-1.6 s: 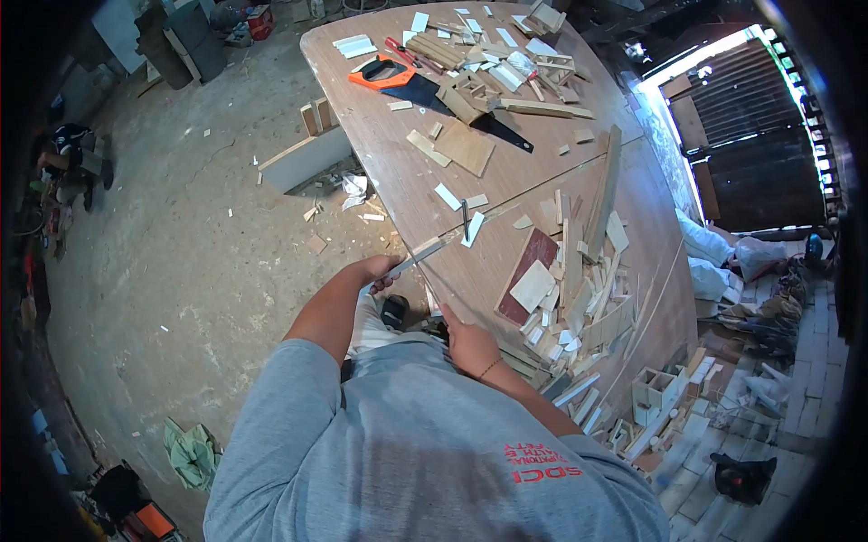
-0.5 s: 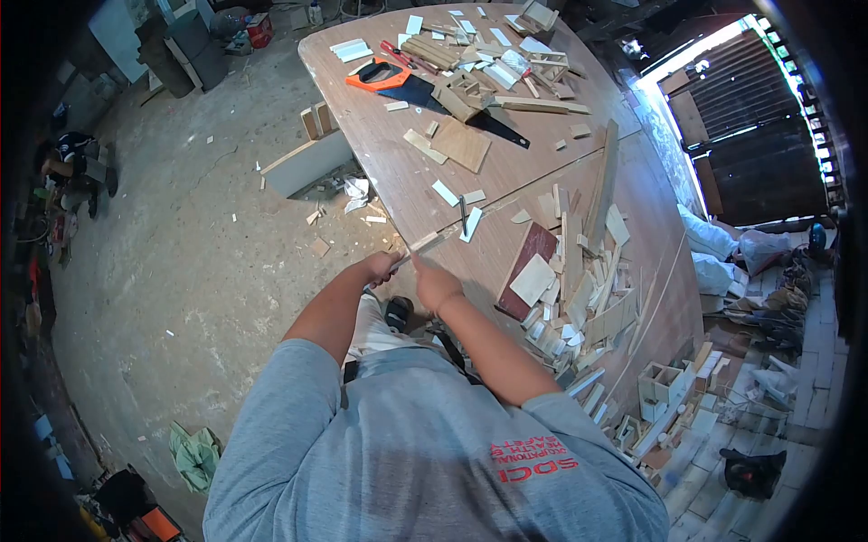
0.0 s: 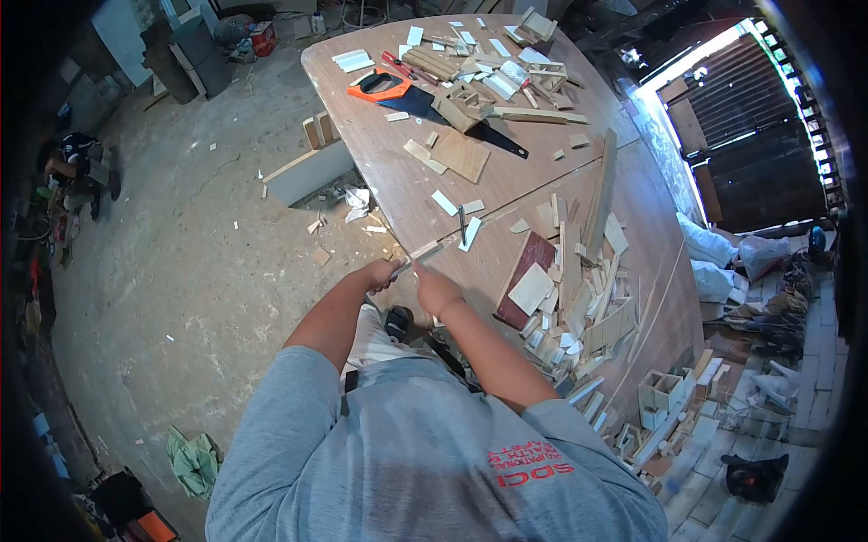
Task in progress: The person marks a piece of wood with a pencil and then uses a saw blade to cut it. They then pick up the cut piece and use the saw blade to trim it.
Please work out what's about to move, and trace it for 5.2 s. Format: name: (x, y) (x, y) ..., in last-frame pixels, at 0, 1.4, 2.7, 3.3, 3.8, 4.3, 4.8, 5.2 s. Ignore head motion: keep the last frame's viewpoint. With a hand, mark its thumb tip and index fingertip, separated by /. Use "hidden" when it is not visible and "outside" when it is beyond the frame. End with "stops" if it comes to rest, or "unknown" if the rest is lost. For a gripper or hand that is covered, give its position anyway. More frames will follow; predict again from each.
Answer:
short wood strip with a white face: (408, 260) (411, 258) (428, 293) (367, 267) (354, 251) (393, 253) (454, 242) (411, 252)
narrow saw blade with a black handle: (408, 255) (408, 261) (473, 206) (432, 174) (433, 161) (435, 160) (523, 176) (528, 200)
left hand: (404, 259)/(392, 281) (405, 262)/(395, 276) (401, 310)/(391, 316) (344, 292)/(333, 303) (317, 288)/(318, 266) (357, 286)/(363, 258) (430, 275)/(427, 253) (395, 275)/(387, 275)
right hand: (422, 283)/(415, 261) (424, 292)/(416, 266) (431, 309)/(445, 262) (392, 257)/(400, 241) (399, 244)/(402, 227) (426, 241)/(416, 226) (496, 204)/(500, 204) (504, 253)/(506, 236)

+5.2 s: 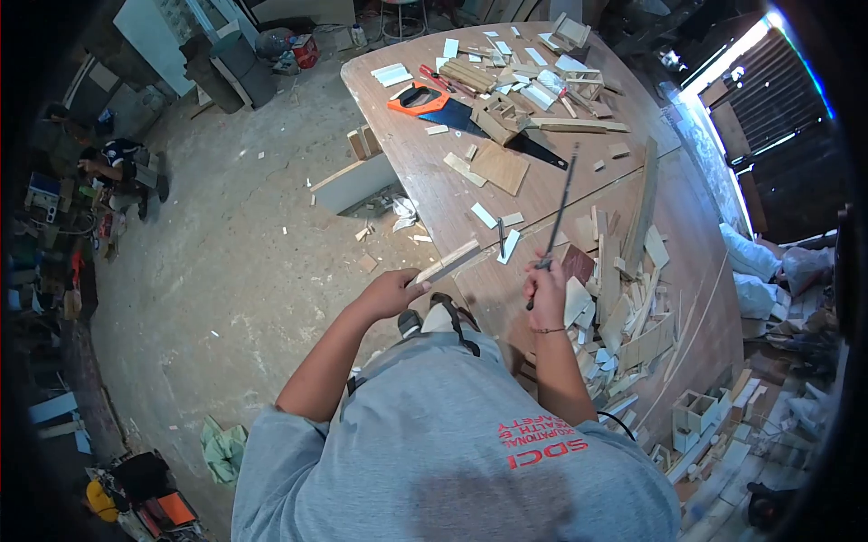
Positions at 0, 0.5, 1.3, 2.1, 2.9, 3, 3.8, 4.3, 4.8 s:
narrow saw blade with a black handle: (560, 214) (457, 259) (441, 263) (436, 257) (445, 288) (449, 286) (453, 288) stops
right hand: (536, 267)/(538, 250) (485, 303)/(481, 280) (463, 307)/(459, 281) (451, 295)/(447, 269) (460, 332)/(454, 304) (466, 331)/(461, 301) (469, 332)/(467, 302) stops

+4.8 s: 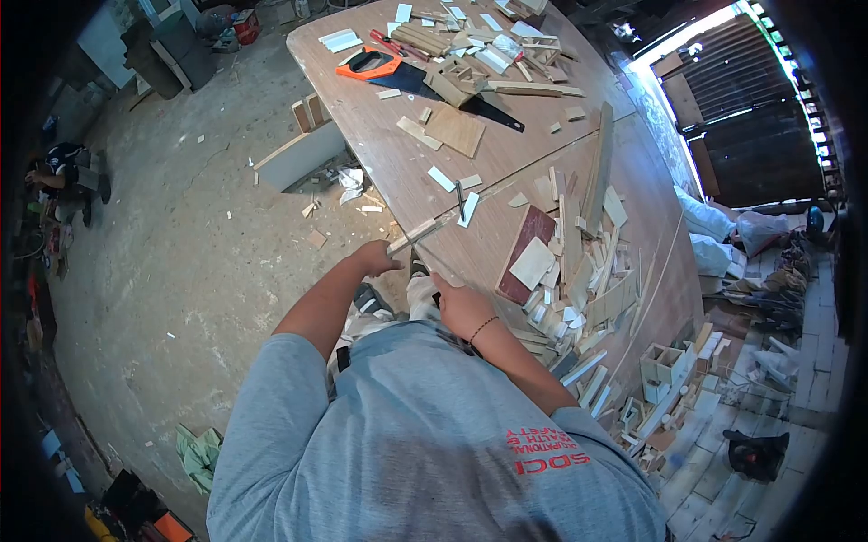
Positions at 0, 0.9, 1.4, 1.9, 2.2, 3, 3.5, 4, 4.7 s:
right hand: (443, 299)/(436, 274) (444, 306)/(436, 278) (448, 299)/(439, 275) (454, 298)/(443, 272) (454, 297)/(443, 272) (452, 301)/(443, 274) (448, 300)/(441, 276) (449, 299)/(437, 277) (412, 287)/(400, 268)

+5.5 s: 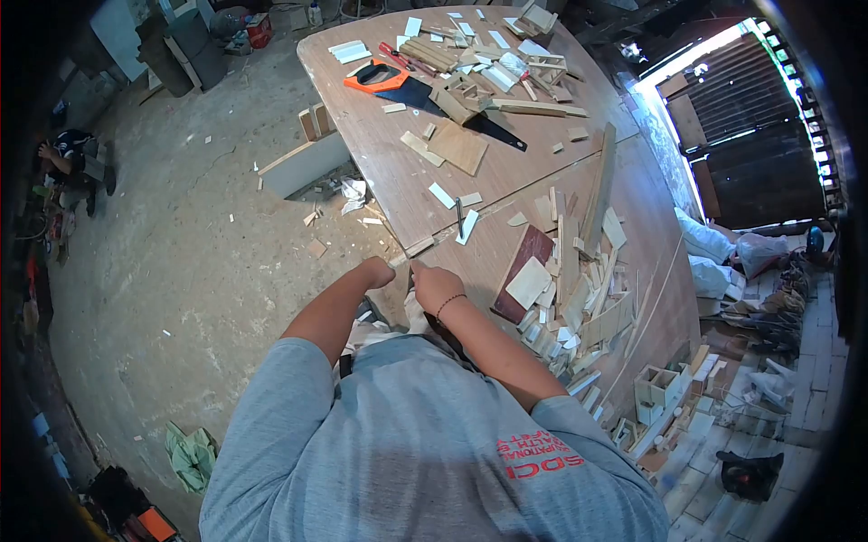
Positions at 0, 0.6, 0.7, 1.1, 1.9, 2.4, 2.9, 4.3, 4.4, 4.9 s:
narrow saw blade with a black handle: (408, 256) (416, 270) (417, 272) (410, 259) (406, 251) (407, 255) (407, 253) (416, 271) (420, 282) (415, 267)
right hand: (419, 278)/(419, 272) (434, 300)/(433, 290) (434, 302)/(431, 292) (427, 283)/(422, 278) (416, 273)/(415, 272) (419, 273)/(416, 268) (422, 279)/(416, 267) (438, 310)/(429, 284) (448, 322)/(439, 295) (440, 306)/(428, 280)

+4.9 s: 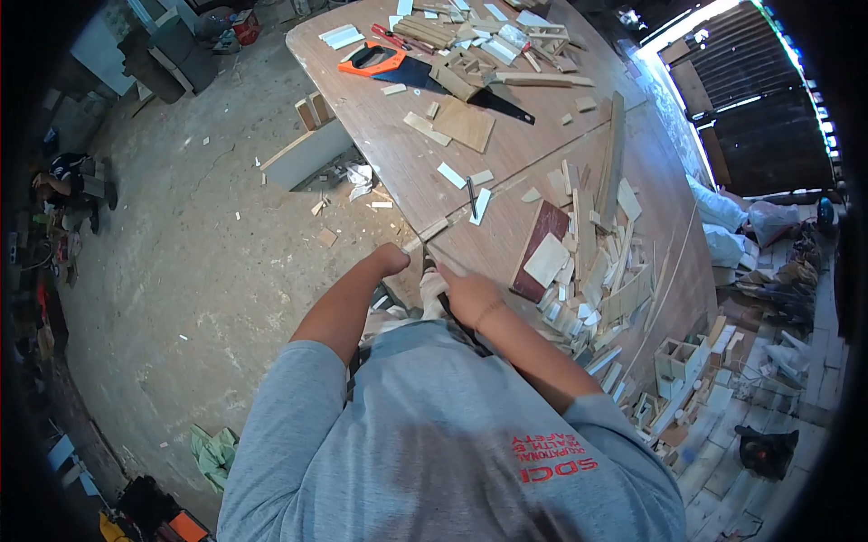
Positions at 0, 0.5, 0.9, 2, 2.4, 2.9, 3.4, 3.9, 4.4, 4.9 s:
narrow saw blade with a black handle: (430, 253) (415, 235) (414, 232) (435, 264) (419, 238) (414, 235) (421, 244) (436, 265) (438, 268) (426, 249)
right hand: (458, 292)/(444, 266) (436, 265)/(424, 241) (431, 257)/(419, 235) (465, 312)/(453, 284) (437, 265)/(427, 243) (433, 260)/(424, 241) (441, 271)/(431, 250) (462, 300)/(449, 274) (462, 307)/(452, 280) (446, 280)/(434, 257)

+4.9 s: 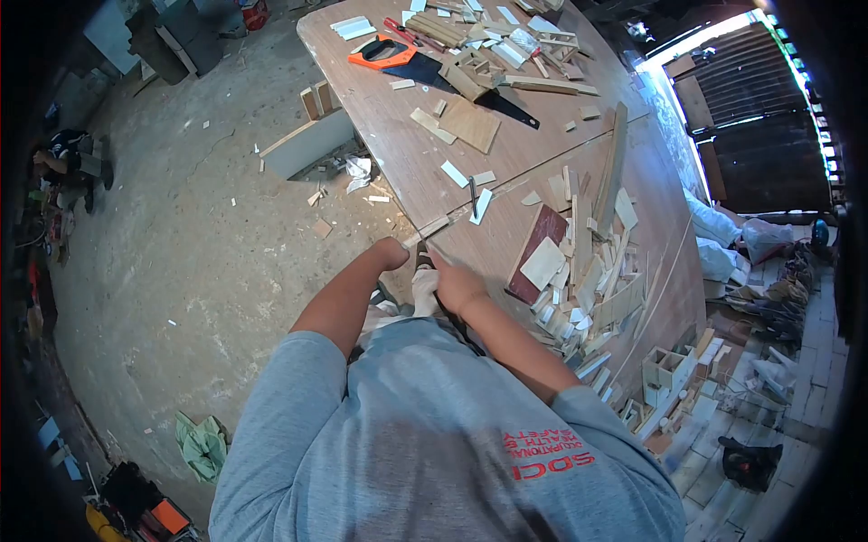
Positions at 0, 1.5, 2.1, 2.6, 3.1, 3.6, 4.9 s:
narrow saw blade with a black handle: (427, 245) (436, 255) (437, 262) (430, 254) (417, 230) (437, 257) (431, 255)
right hand: (445, 277)/(434, 254) (464, 290)/(451, 266) (466, 303)/(451, 277) (454, 300)/(441, 270) (433, 265)/(425, 238) (463, 305)/(457, 276) (450, 280)/(441, 262)

